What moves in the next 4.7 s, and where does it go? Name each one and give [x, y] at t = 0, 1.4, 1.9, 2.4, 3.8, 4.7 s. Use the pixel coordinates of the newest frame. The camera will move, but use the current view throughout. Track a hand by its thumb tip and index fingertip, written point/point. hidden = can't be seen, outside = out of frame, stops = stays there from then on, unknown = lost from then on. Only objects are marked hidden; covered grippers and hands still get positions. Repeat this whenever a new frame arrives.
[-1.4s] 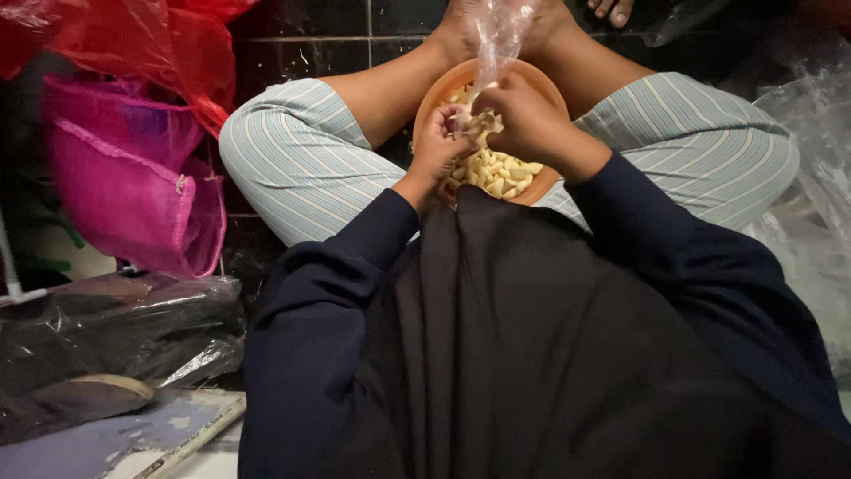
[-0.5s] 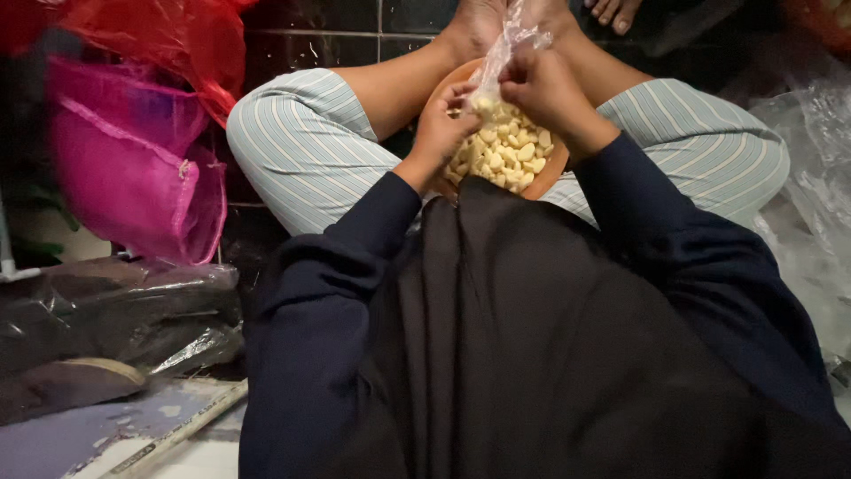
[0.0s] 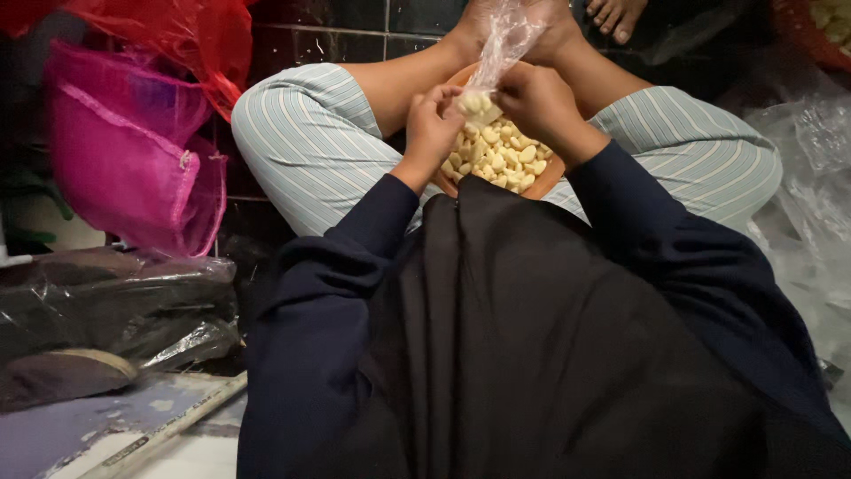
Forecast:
small clear plastic bag of garlic cloves: [485, 85] [460, 64] [468, 76] [500, 124] [496, 128] [485, 131]
left hand: [465, 118]/[467, 91] [458, 83]/[443, 56] [472, 106]/[462, 88] [508, 137]/[502, 123] [484, 139]/[491, 129] [473, 129]/[473, 122]
right hand: [495, 94]/[502, 99] [461, 175]/[460, 158] [501, 118]/[487, 87] [515, 125]/[501, 110] [511, 132]/[518, 112] [490, 132]/[501, 142]

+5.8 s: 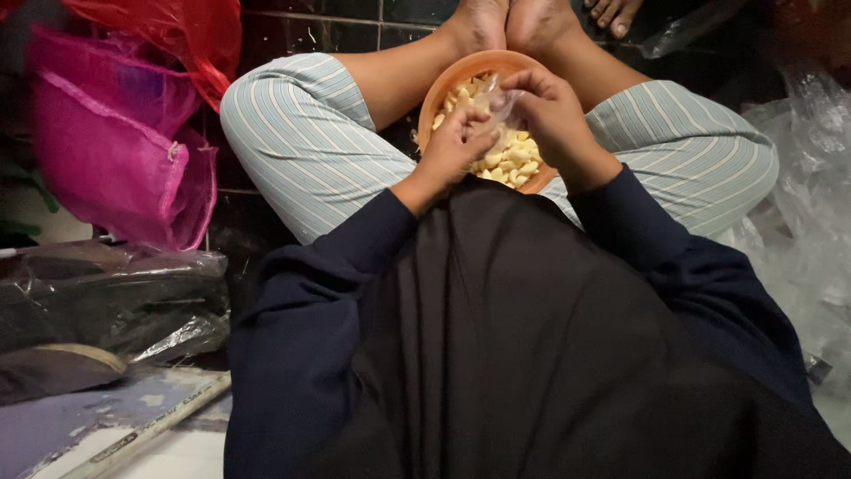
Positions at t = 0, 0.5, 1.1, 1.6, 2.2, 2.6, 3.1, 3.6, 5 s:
small clear plastic bag of garlic cloves: [493, 112] [495, 111] [487, 111] [485, 119] [484, 110] [480, 92] [487, 104] [491, 105] [484, 118]
left hand: [501, 135]/[488, 129] [482, 126]/[476, 112] [485, 122]/[477, 119] [481, 127]/[480, 108] [485, 116]/[481, 109] [470, 87]/[471, 89] [485, 100]/[482, 94] [489, 105]/[483, 106] [483, 110]/[469, 114]
right hand: [509, 108]/[505, 98] [524, 111]/[514, 105] [509, 107]/[502, 105] [504, 118]/[504, 125] [493, 107]/[493, 99] [485, 173]/[492, 151] [492, 180]/[489, 162] [509, 116]/[508, 101] [482, 104]/[503, 107]

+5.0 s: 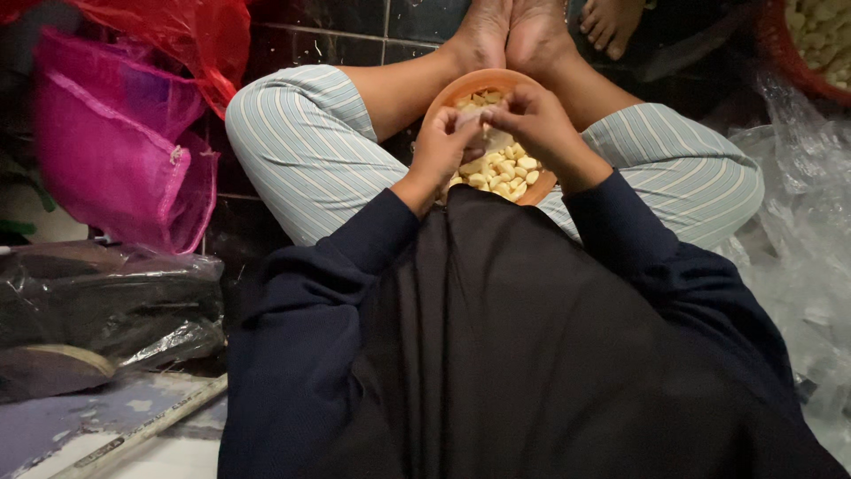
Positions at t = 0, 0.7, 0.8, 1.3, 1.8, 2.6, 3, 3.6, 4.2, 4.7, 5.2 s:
small clear plastic bag of garlic cloves: [484, 133] [484, 130] [485, 125] [483, 121] [489, 121] [471, 110] [474, 113] [486, 116] [482, 116] [470, 115] [470, 115]
left hand: [484, 126]/[470, 128] [487, 125]/[474, 106] [489, 132]/[478, 100] [478, 119]/[475, 102] [483, 119]/[484, 110] [456, 102]/[456, 95] [456, 103]/[457, 97] [484, 125]/[473, 100] [481, 132]/[470, 98] [459, 112]/[462, 100] [463, 113]/[462, 101]
right hand: [482, 119]/[502, 123] [483, 183]/[491, 157] [486, 178]/[487, 160] [482, 201]/[482, 191] [501, 126]/[501, 115] [488, 171]/[495, 137] [496, 136]/[498, 110] [496, 187]/[494, 160] [512, 155]/[504, 140] [494, 117]/[470, 109] [495, 116]/[497, 118]

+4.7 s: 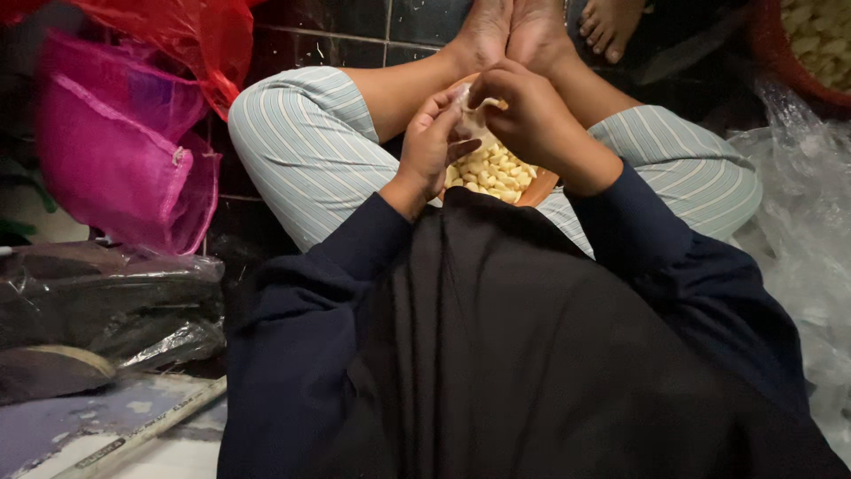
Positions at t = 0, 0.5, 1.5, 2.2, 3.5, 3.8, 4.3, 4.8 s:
right hand: [497, 118]/[473, 110] [497, 118]/[499, 120] [509, 188]/[501, 178] [507, 126]/[504, 124] [495, 194]/[486, 186] [498, 194]/[492, 189] [517, 142]/[513, 116] [468, 143]/[465, 101]

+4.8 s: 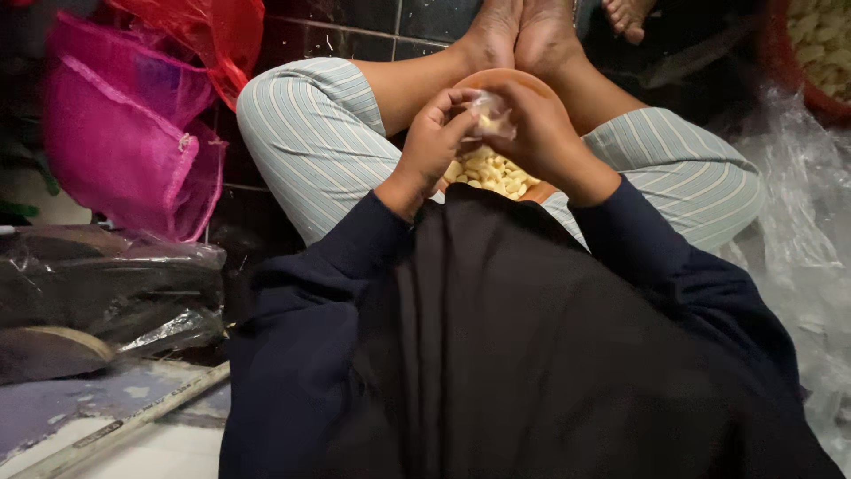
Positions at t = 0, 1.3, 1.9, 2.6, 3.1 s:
small clear plastic bag of garlic cloves: [488, 118] [517, 155] [595, 164] [538, 147] [530, 131]
left hand: [480, 120]/[481, 106] [492, 163]/[485, 156] [553, 154]/[556, 146] [522, 132]/[521, 132] [526, 135]/[526, 130]
right hand: [479, 136]/[477, 94] [586, 160]/[583, 157] [595, 155]/[577, 141] [544, 144]/[548, 140] [542, 139]/[548, 139]

